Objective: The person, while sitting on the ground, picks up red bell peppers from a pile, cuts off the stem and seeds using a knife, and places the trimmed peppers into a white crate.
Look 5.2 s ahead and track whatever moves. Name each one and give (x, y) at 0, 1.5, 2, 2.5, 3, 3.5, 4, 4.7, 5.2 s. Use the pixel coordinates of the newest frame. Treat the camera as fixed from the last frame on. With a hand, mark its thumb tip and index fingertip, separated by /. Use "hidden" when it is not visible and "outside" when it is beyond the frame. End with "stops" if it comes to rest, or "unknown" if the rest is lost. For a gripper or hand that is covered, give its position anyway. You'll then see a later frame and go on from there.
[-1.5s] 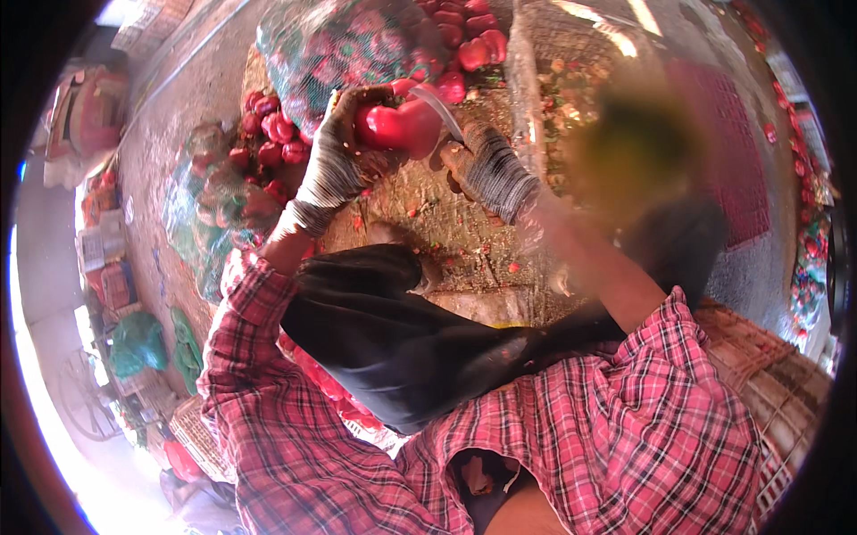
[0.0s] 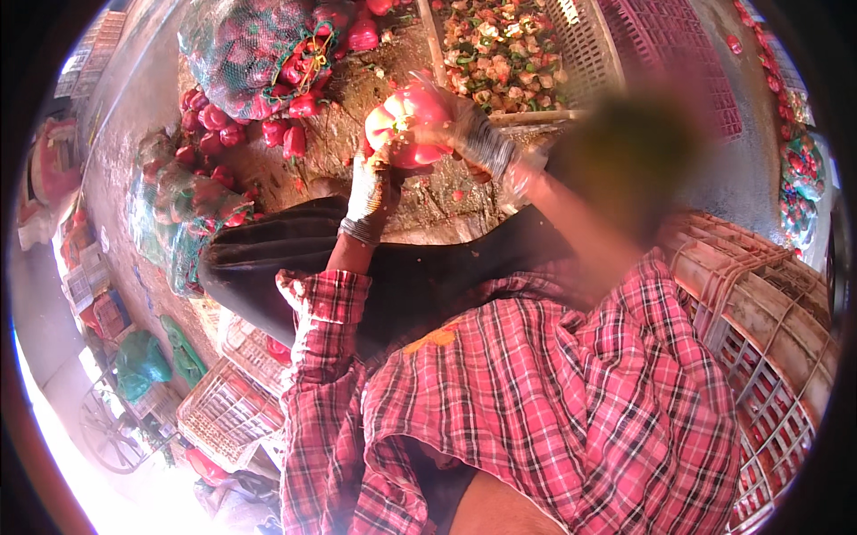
curved knife with wooden handle: hidden hidden (453, 86) (439, 108) (456, 100) (456, 67) (432, 78) (397, 95) hidden
large red bell pepper: (408, 126) (440, 24) (415, 101) (416, 109) (425, 111) (443, 119) (446, 131) (281, 178) hidden
left hand: (389, 137)/(396, 119) (414, 35)/(412, 12) (404, 93)/(396, 78) (385, 108)/(383, 93) (405, 103)/(427, 82) (424, 100)/(434, 87) (425, 105)/(449, 87) (269, 187)/(264, 170) (224, 234)/(229, 235)
right hand: (413, 135)/(413, 92) outside (423, 107)/(417, 88) (413, 128)/(417, 110) (430, 95)/(432, 99) (475, 94)/(464, 57) (475, 88)/(462, 72) (371, 115)/(372, 98) (472, 60)/(476, 63)

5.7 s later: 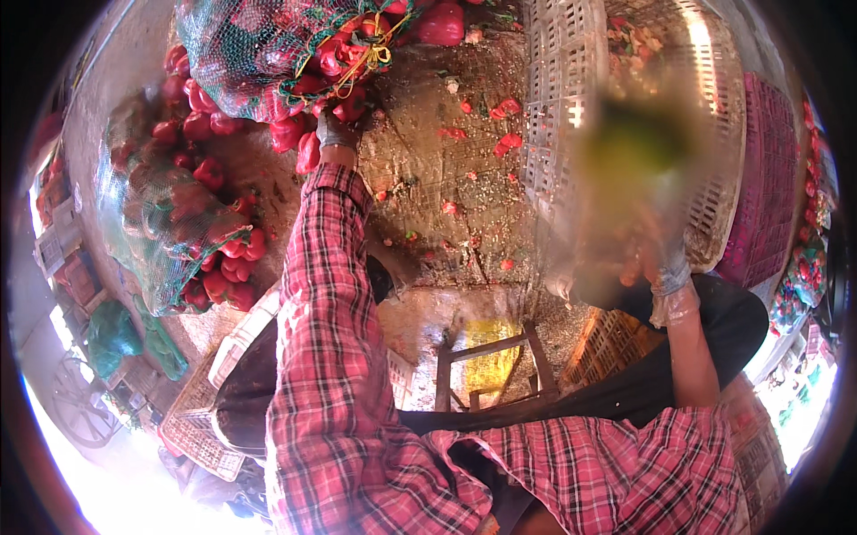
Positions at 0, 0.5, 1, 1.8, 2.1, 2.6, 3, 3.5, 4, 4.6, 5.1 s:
curved knife with wooden handle: hidden hidden (544, 144) (544, 156) (575, 204) (536, 169) (537, 178) hidden hidden hidden (519, 150)
red bell pepper: (348, 107) (347, 107) (528, 145) (549, 207) (553, 245) (507, 220) (521, 228) (209, 331) hidden hidden hidden
red bell pepper: (308, 152) (308, 152) (308, 152) (308, 152) (308, 152) (308, 152) (308, 152) (308, 152) (308, 152) (375, 151) (516, 151)
left hand: (326, 100)/(336, 95) (330, 109)/(342, 100) (502, 150)/(466, 100) (504, 202)/(493, 176) (512, 220)/(491, 188) (445, 180)/(480, 158) (484, 201)/(494, 167) (192, 312)/(198, 285) (255, 223)/(259, 218) (362, 147)/(365, 143) (512, 152)/(488, 131)
right hand: (626, 189)/(616, 178) (619, 189)/(610, 175) (542, 168)/(541, 139) (545, 168)/(487, 132) (586, 198)/(531, 149) (553, 182)/(530, 170) (512, 191)/(521, 184) (646, 113)/(619, 109) (639, 143)/(623, 140) (572, 179)/(560, 156) (505, 192)/(504, 177)

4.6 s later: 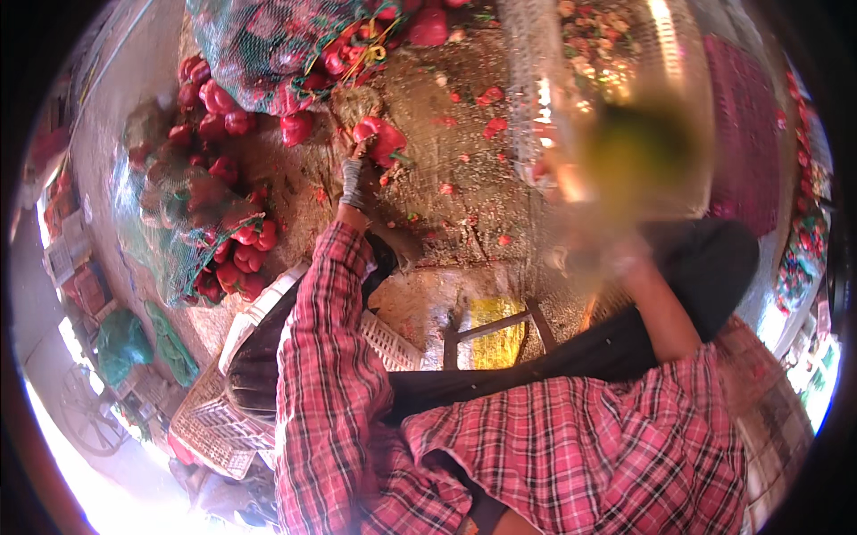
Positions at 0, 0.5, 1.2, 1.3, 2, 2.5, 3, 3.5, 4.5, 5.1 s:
curved knife with wooden handle: hidden (509, 137) (537, 164) (538, 168) (522, 173) (577, 137) (602, 176) (607, 166) (537, 183) (536, 201)
red bell pepper: (382, 140) (500, 134) (504, 172) (505, 174) (478, 178) (240, 231) hidden hidden hidden hidden
red bell pepper: (296, 128) (296, 128) (296, 128) (296, 128) (296, 128) (296, 128) (296, 128) (316, 137) (520, 194) (523, 201)
left hand: (369, 137)/(373, 134) (491, 132)/(472, 116) (476, 157)/(489, 154) (475, 156)/(490, 154) (444, 155)/(461, 147) (218, 246)/(218, 223) (255, 199)/(253, 187) (320, 138)/(301, 127) (496, 183)/(484, 149) (487, 192)/(474, 161)
right hand: (549, 156)/(540, 139) (495, 175)/(496, 162) (523, 142)/(502, 135) (532, 140)/(506, 134) (509, 186)/(511, 185) (589, 119)/(582, 122) (593, 128)/(581, 125) (595, 146)/(589, 141) (527, 202)/(521, 197) (530, 222)/(527, 226)

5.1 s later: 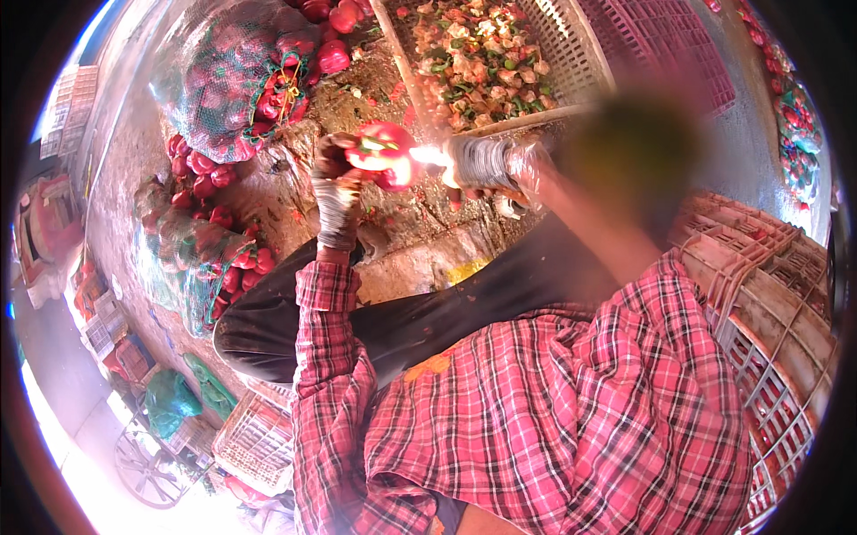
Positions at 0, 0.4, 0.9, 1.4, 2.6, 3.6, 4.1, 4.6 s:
curved knife with wooden handle: (442, 159) (442, 155) (437, 151) (431, 146) (420, 163) (519, 56) (479, 42) (429, 28)
red bell pepper: (384, 155) (391, 154) (406, 175) (404, 178) (396, 184) (204, 374) hidden hidden
left hand: (365, 161)/(345, 141) (369, 162)/(363, 137) (371, 172)/(393, 151) (416, 183)/(394, 153) (367, 163)/(379, 152) (189, 332)/(182, 331) (294, 105)/(285, 108) (318, 114)/(321, 116)
right hand: (440, 179)/(446, 186) (412, 157)/(394, 126) (402, 179)/(408, 158) (424, 153)/(416, 159) (397, 165)/(396, 174) (452, 52)/(461, 55) (480, 49)/(481, 60) outside/(397, 1)

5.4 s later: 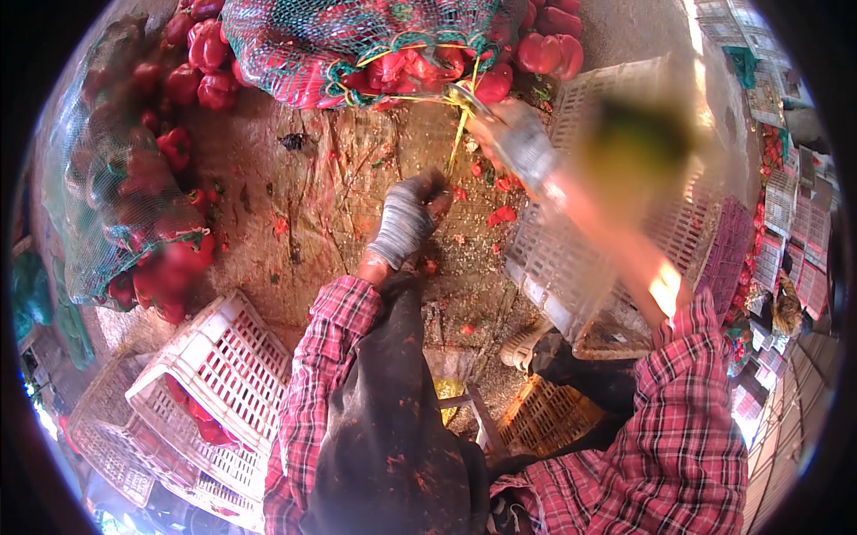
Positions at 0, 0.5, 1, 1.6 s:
curved knife with wooden handle: (482, 114) (542, 251) (528, 180) (533, 169)
yellow drawstring: (463, 107) (489, 127) (492, 92) (478, 111)
green mesh sack of red peppers: (368, 40) (376, 31) (379, 53) (387, 52)
left hand: (450, 195)/(449, 191) (436, 154)/(444, 148) (290, 237)/(301, 251) (448, 150)/(448, 140)
right hand: (474, 133)/(488, 148) (512, 240)/(514, 253) (507, 162)/(506, 181) (504, 164)/(501, 166)

